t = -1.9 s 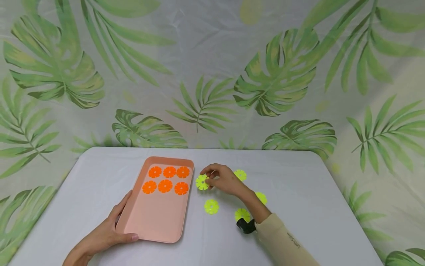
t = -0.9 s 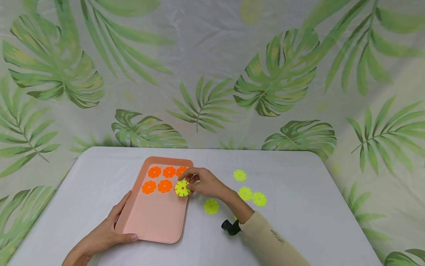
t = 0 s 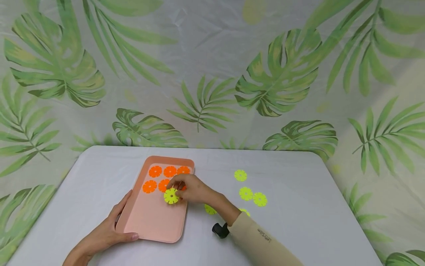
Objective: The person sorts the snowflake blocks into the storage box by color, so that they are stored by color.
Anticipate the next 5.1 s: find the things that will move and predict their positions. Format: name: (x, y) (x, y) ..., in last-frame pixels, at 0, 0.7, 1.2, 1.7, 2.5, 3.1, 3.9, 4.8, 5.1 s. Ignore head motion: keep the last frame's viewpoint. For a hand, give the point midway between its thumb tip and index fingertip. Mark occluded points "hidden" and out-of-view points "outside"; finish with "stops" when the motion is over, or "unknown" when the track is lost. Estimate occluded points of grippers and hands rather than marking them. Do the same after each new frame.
yellow snowflake block: (171, 196) (173, 203) stops
right hand: (176, 192) (178, 197) (180, 196) (181, 188) (203, 185) (209, 193) (210, 206) (212, 204) (209, 199)

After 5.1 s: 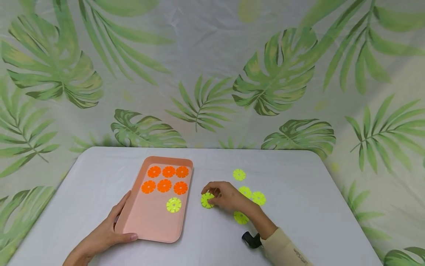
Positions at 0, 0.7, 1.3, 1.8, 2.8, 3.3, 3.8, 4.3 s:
yellow snowflake block: (208, 200) (198, 189) (187, 186) (177, 189) (163, 196) (158, 198) stops
right hand: (208, 199) (199, 186) (190, 184) (181, 186) (169, 192) (164, 194) stops

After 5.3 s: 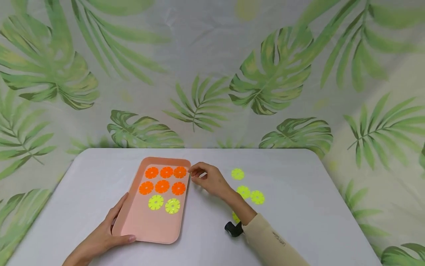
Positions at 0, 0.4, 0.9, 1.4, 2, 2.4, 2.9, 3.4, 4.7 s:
yellow snowflake block: (238, 174) (238, 174) (238, 174) (238, 174) (238, 174) (237, 174) (236, 175) (231, 176) (200, 179)
right hand: (194, 175) (209, 173) (223, 171) (232, 171) (240, 172) (239, 173) (237, 175) (232, 174) (202, 176)

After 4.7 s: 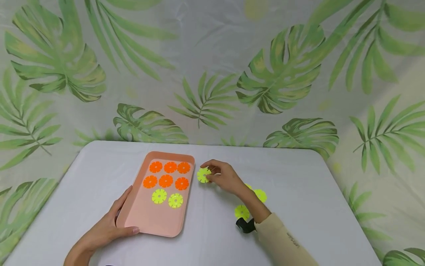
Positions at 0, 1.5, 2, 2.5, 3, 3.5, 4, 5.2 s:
yellow snowflake block: (204, 175) (158, 193) (149, 198) (146, 200) stops
right hand: (206, 173) (162, 190) (154, 195) (151, 197) (148, 197) (149, 196) (145, 194) (148, 192)

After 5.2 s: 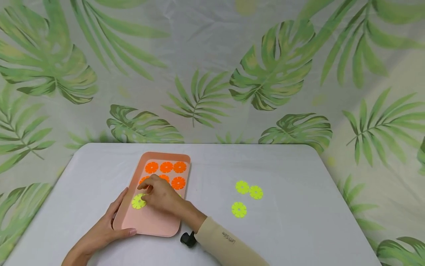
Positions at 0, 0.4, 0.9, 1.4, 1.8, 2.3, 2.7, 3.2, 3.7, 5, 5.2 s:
right hand: (145, 193) (154, 186) (177, 176) (204, 171) (217, 172) (231, 175) (239, 180) (246, 183) (245, 186) (240, 188) (236, 187)

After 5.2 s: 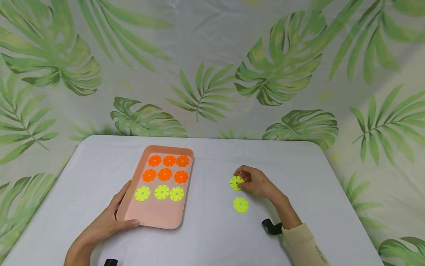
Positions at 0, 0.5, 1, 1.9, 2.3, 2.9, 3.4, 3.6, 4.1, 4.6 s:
yellow snowflake block: (236, 183) (221, 182) (206, 185) (183, 196) (174, 200) (167, 205) (167, 209) (168, 211) (172, 216) (172, 216)
right hand: (239, 182) (223, 180) (208, 182) (186, 194) (178, 197) (170, 202) (170, 208) (172, 209) (175, 205) (184, 192)

